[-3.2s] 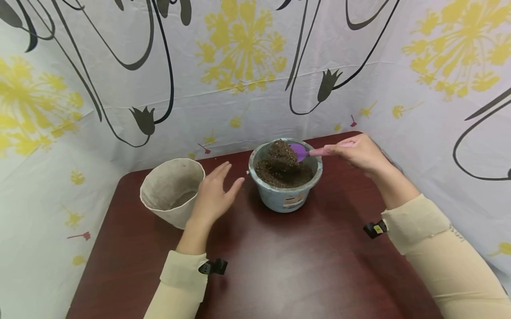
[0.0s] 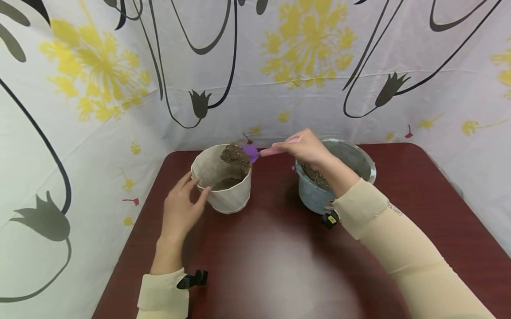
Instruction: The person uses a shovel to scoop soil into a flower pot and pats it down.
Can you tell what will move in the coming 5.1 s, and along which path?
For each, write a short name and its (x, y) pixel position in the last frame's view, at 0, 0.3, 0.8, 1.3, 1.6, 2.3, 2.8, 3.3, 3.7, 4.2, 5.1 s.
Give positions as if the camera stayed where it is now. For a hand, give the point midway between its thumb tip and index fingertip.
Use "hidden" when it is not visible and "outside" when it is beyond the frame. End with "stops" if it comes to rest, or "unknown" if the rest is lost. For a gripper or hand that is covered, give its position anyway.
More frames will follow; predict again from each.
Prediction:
purple garden shovel with pink handle: (257, 153) (250, 155) (248, 155) (250, 160) (251, 163) (261, 150) (287, 142) (310, 141) (331, 143) (355, 154) (365, 164)
left hand: (208, 184) (208, 184) (208, 184) (208, 183) (208, 184) (212, 181) (233, 175) (257, 170) (282, 171) (301, 173) (311, 174)
right hand: (278, 150) (267, 152) (270, 162) (277, 166) (278, 166) (283, 157) (310, 149) (334, 150) (356, 150) (379, 161) (389, 169)

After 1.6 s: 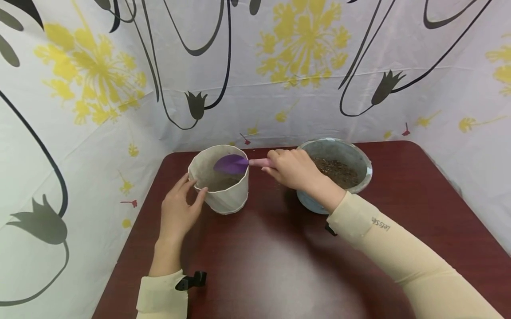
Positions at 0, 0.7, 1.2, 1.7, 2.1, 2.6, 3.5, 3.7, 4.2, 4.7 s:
purple garden shovel with pink handle: (247, 163) (256, 151) (283, 142) (306, 141) (326, 142) (350, 153) (361, 162) (355, 165) (355, 166) (366, 156)
left hand: (204, 185) (209, 182) (230, 176) (253, 170) (278, 171) (297, 172) (307, 174) stops
right hand: (274, 166) (279, 157) (306, 148) (330, 149) (352, 149) (375, 159) (385, 167) (382, 166) (386, 167) (390, 163)

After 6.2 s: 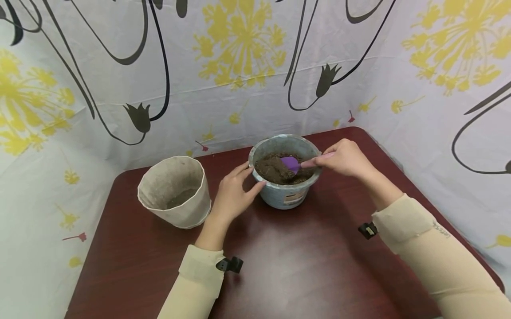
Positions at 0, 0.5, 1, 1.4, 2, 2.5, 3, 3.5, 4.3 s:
purple garden shovel with pink handle: (299, 165) (304, 162) (305, 162) (305, 160) (304, 157) (303, 153) (292, 150) (276, 150) (242, 154)
right hand: (326, 165) (329, 164) (330, 164) (328, 161) (330, 158) (327, 155) (314, 150) (296, 148) (267, 151)

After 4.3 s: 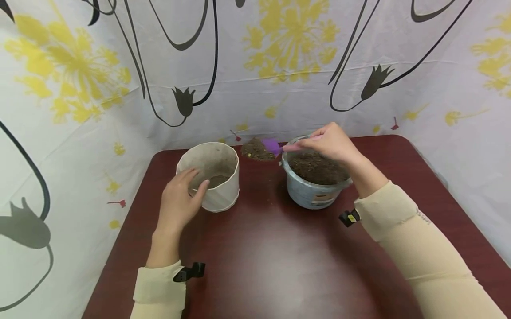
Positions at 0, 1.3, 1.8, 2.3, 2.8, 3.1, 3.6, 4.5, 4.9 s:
purple garden shovel with pink handle: (280, 149) (235, 154) (234, 156) (236, 160) (236, 156) (238, 155) (248, 147) (287, 140) (307, 142)
left hand: (207, 176) (194, 183) (194, 183) (194, 183) (195, 184) (195, 182) (211, 174) (247, 168) (262, 167)
right hand: (306, 149) (256, 155) (259, 160) (260, 166) (262, 165) (265, 163) (269, 155) (307, 144) (327, 149)

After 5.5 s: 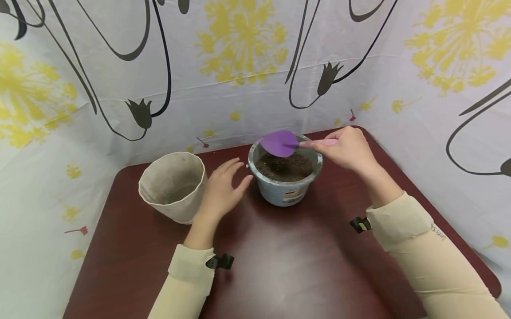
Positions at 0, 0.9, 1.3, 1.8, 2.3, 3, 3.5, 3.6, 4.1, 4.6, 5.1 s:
purple garden shovel with pink handle: (298, 144) (309, 152) (303, 159) (294, 167) (298, 165) (304, 156) (297, 151) (295, 150) (271, 147) (233, 151) (200, 160)
left hand: (252, 170) (263, 171) (263, 172) (264, 172) (264, 171) (260, 171) (238, 169) (234, 170) (208, 175) (180, 184) (166, 196)
right hand: (316, 151) (324, 155) (321, 165) (311, 170) (314, 161) (323, 153) (316, 148) (313, 146) (290, 143) (252, 147) (219, 158)

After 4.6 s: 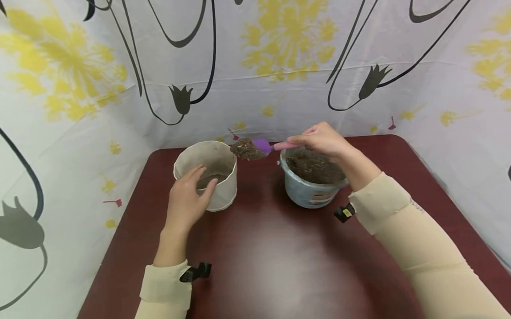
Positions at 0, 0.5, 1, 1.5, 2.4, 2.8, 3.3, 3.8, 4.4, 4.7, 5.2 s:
purple garden shovel with pink handle: (271, 147) (237, 152) (232, 154) (246, 145) (298, 139) (325, 141) (323, 166) (350, 153) (340, 159) (331, 165) (329, 167)
left hand: (216, 174) (201, 183) (199, 185) (207, 179) (245, 168) (269, 169) (295, 170) (297, 171) stops
right hand: (291, 145) (256, 153) (256, 161) (266, 149) (319, 143) (345, 144) (346, 170) (372, 155) (358, 163) (347, 165) (344, 165)

